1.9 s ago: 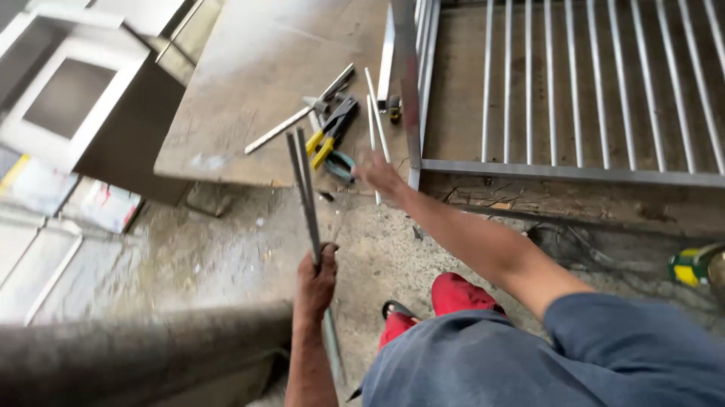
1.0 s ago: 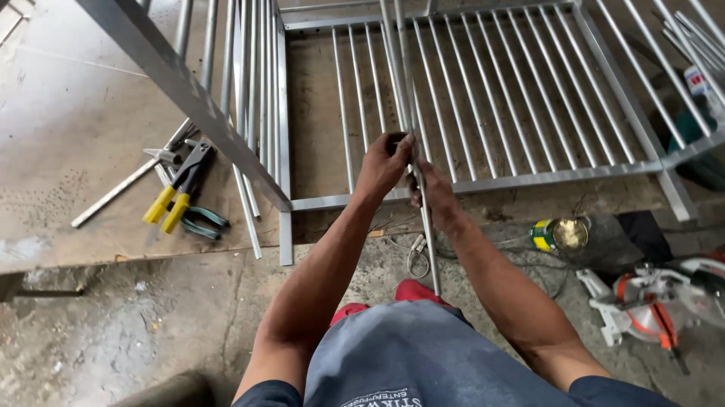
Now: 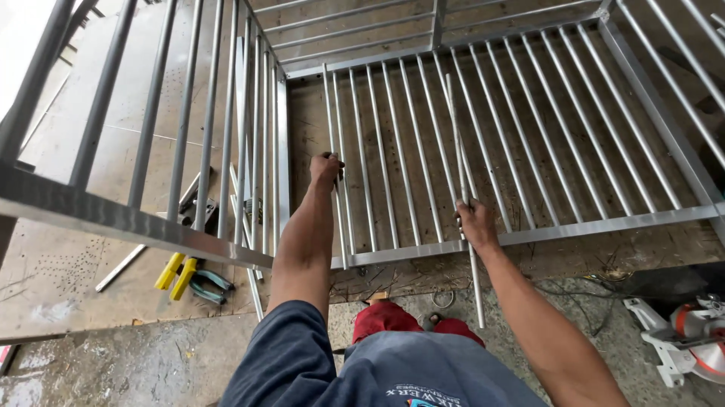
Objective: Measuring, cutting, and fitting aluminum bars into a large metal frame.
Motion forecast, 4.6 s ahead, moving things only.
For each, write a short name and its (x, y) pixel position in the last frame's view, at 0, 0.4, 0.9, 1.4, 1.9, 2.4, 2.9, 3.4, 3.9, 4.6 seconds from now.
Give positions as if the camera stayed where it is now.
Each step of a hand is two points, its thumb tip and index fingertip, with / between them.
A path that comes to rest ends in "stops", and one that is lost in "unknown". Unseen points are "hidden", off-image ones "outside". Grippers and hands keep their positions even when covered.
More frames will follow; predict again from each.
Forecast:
thin round aluminum rod: (335, 167) (332, 167) (332, 174) (330, 170) (333, 172) (326, 182) (324, 166) (321, 173) (322, 174) (317, 177)
thin round aluminum rod: (464, 198) (458, 192) (460, 200) (457, 200) (438, 203) (417, 206) (418, 210) (419, 211) (419, 212) (423, 216)
left hand: (335, 152)/(338, 155) (331, 157)/(334, 161) (331, 156)/(334, 159) (330, 159)/(332, 162) (331, 160)/(333, 164) (324, 166)/(329, 168) (319, 142)/(321, 140) (316, 146)/(324, 148) (318, 147)/(322, 153) (313, 151)/(316, 154)
right hand: (458, 201)/(456, 213) (451, 205)/(458, 215) (451, 208)/(455, 213) (451, 213)/(457, 220) (428, 213)/(439, 213) (409, 221)/(421, 220) (407, 219)/(415, 224) stops

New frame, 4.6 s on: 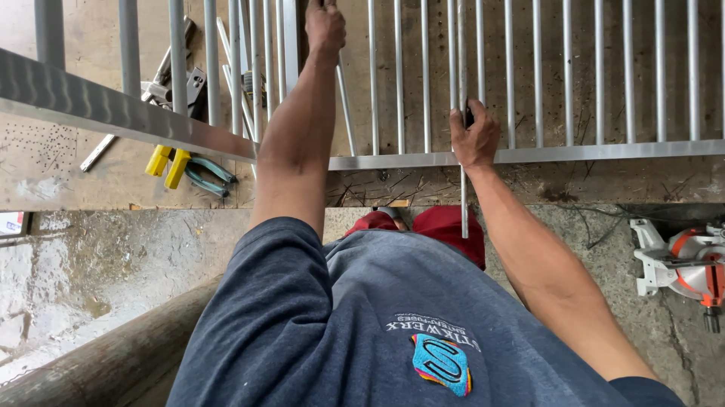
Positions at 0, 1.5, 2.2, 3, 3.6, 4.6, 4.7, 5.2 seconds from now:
thin round aluminum rod: (333, 40) (374, 19) (347, 21) (347, 46) (344, 42) (341, 55) (342, 56) (340, 42)
thin round aluminum rod: (463, 105) (460, 99) (459, 97) (455, 83) (417, 70) stops
left hand: outside/(333, 3) (376, 22)/(371, 23) (354, 29)/(347, 30) (347, 54)/(342, 58) (346, 65)/(340, 68) (346, 69)/(338, 74) (347, 73)/(335, 84) (306, 215)/(282, 210)
right hand: (452, 107)/(457, 119) (453, 109)/(457, 119) (451, 108)/(455, 118) (435, 118)/(440, 96) (360, 178)/(358, 157) (361, 178)/(357, 158) (360, 179)/(358, 155) (320, 191)/(318, 161)

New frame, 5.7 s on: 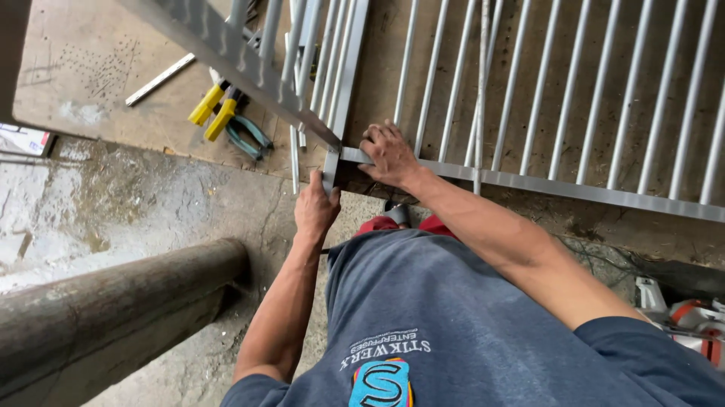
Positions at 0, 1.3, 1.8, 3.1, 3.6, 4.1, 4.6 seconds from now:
thin round aluminum rod: (483, 81) (483, 81) (483, 81) (436, 26) (406, 25) (387, 39) (379, 43)
left hand: (337, 188)/(321, 175) (409, 83)/(411, 49) (416, 72)/(408, 57) (442, 1)/(451, 4) outside/(423, 3) outside outside
right hand: (362, 168)/(365, 147) (409, 182)/(416, 159) (409, 183)/(416, 160) (407, 182)/(413, 159) (397, 179)/(398, 143) (371, 168)/(372, 151) (372, 170)/(376, 152)

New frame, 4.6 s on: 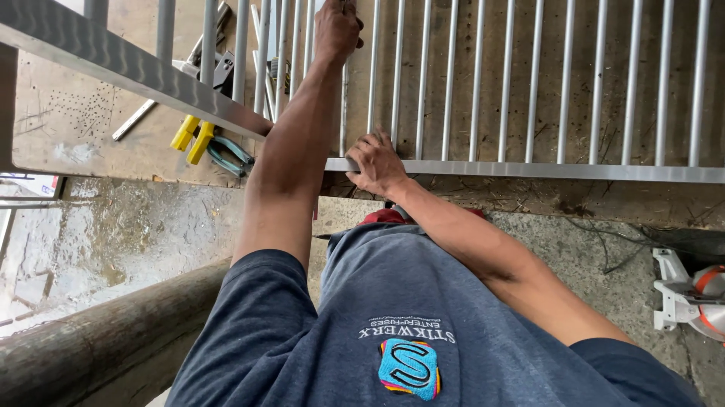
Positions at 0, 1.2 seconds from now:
thin round aluminum rod: (338, 51) (372, 24)
left hand: outside/(354, 4) (375, 29)/(372, 27)

